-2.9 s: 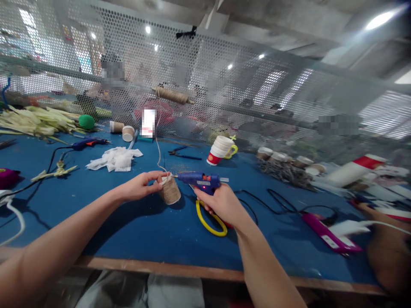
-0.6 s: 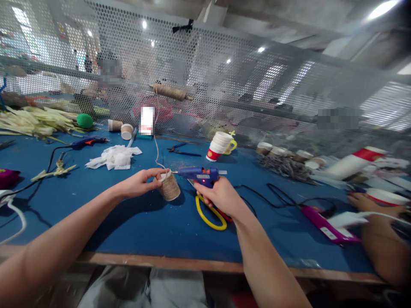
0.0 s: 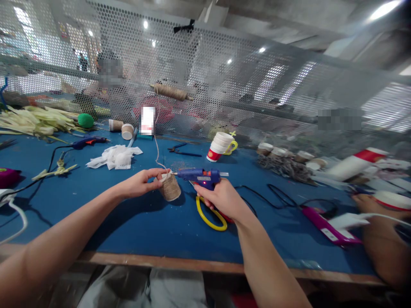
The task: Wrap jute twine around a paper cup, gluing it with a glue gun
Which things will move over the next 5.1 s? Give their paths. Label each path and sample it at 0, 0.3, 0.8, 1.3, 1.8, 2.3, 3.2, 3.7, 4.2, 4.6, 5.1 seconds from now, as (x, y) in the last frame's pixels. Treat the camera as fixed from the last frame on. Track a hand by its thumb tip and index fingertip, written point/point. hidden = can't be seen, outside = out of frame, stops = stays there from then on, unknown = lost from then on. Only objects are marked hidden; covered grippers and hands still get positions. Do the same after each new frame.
blue hot glue gun: (202, 175) (200, 178) (201, 177) (201, 174) (207, 166) (203, 169) (205, 170) stops
strand of jute twine: (157, 147) (157, 147) (157, 147) (157, 147) (157, 147) (157, 147) (169, 146) (168, 147) (166, 142) (167, 142) (163, 143)
left hand: (165, 183)/(160, 187) (166, 183)/(158, 186) (165, 183)/(161, 188) (165, 182)/(160, 187) (164, 183)/(160, 186) (165, 183)/(159, 187) (166, 183)/(161, 188) (167, 184)/(162, 189) (167, 184)/(163, 189) (168, 192)/(164, 187) (171, 190)/(167, 186)
right hand: (194, 186)/(202, 195) (192, 190)/(200, 200) (194, 187)/(202, 197) (194, 185)/(201, 193) (200, 176)/(203, 179) (201, 167)/(209, 172) (179, 167)/(181, 169) (178, 169)/(181, 172) (181, 167)/(180, 173) (181, 166)/(181, 172) (176, 172)/(176, 175)

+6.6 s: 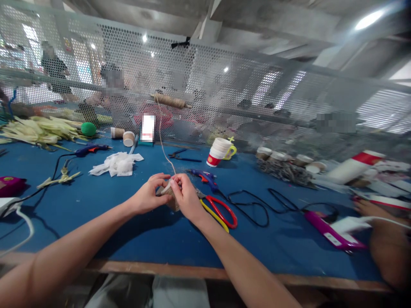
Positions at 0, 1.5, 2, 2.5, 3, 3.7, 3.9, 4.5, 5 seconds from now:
blue hot glue gun: (205, 177) (209, 164) (199, 180) (196, 184) (197, 183) (195, 186) (195, 186) (197, 184) (198, 183)
left hand: (170, 197)/(169, 193) (168, 192)/(164, 193) (165, 188)/(161, 190) stops
right hand: (173, 181)/(174, 184) (203, 175)/(204, 176) (191, 191)/(193, 195) (190, 194)/(200, 204) (192, 192)/(199, 202) stops

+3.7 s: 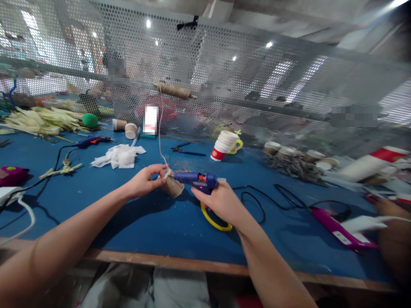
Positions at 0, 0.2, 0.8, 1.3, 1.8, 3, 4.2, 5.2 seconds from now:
blue hot glue gun: (199, 180) (199, 180) (201, 177) (202, 176) (224, 130) (208, 156) (212, 167) (212, 167)
strand of jute twine: (159, 144) (159, 144) (159, 144) (159, 144) (159, 144) (159, 144) (159, 144) (169, 133)
right hand: (194, 188)/(202, 197) (194, 189)/(201, 198) (195, 188)/(201, 196) (194, 186)/(202, 195) (209, 142)/(212, 143) (204, 159)/(207, 166) (198, 91)/(201, 78) (177, 167)/(179, 169)

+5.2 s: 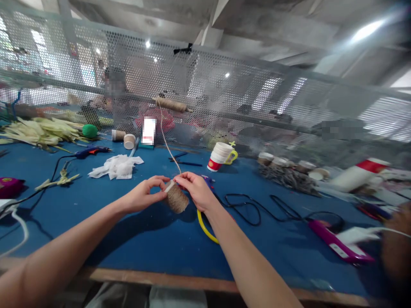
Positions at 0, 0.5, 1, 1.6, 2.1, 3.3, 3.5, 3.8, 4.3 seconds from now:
strand of jute twine: (166, 145) (167, 143) (168, 142) (173, 140) (168, 141) (162, 143) (162, 143) (162, 142) (168, 142)
right hand: (175, 177)/(176, 180) (176, 170)/(179, 171) (172, 156)/(176, 166) (177, 174)/(177, 180) (171, 178)/(173, 182) (181, 122)/(183, 110) (173, 126)/(170, 123) (167, 171)/(169, 180) (172, 177)/(173, 180)

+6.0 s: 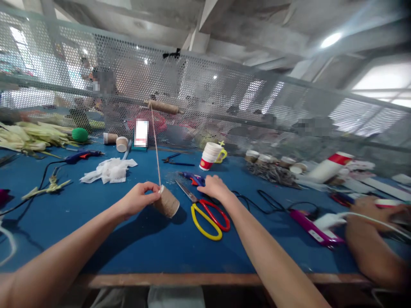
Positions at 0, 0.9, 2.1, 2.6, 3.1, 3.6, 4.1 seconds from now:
twine-wrapped paper cup: (167, 203) (159, 199) (163, 210) (165, 214) (171, 212) (175, 209) (170, 214)
scissors with yellow and red handles: (200, 207) (190, 112) (199, 148) (210, 207) stops
strand of jute twine: (157, 150) (157, 150) (157, 150) (157, 150) (153, 174) (157, 174) (158, 173)
left hand: (162, 193)/(156, 197) (155, 191)/(152, 193) (159, 201)/(158, 205) (162, 203)/(158, 207) (164, 202)/(160, 207) stops
right hand: (197, 179)/(202, 181) (180, 120)/(192, 118) (192, 153)/(198, 150) (171, 185)/(167, 197) (164, 189)/(166, 190) (171, 186)/(171, 189) (166, 189)/(167, 193)

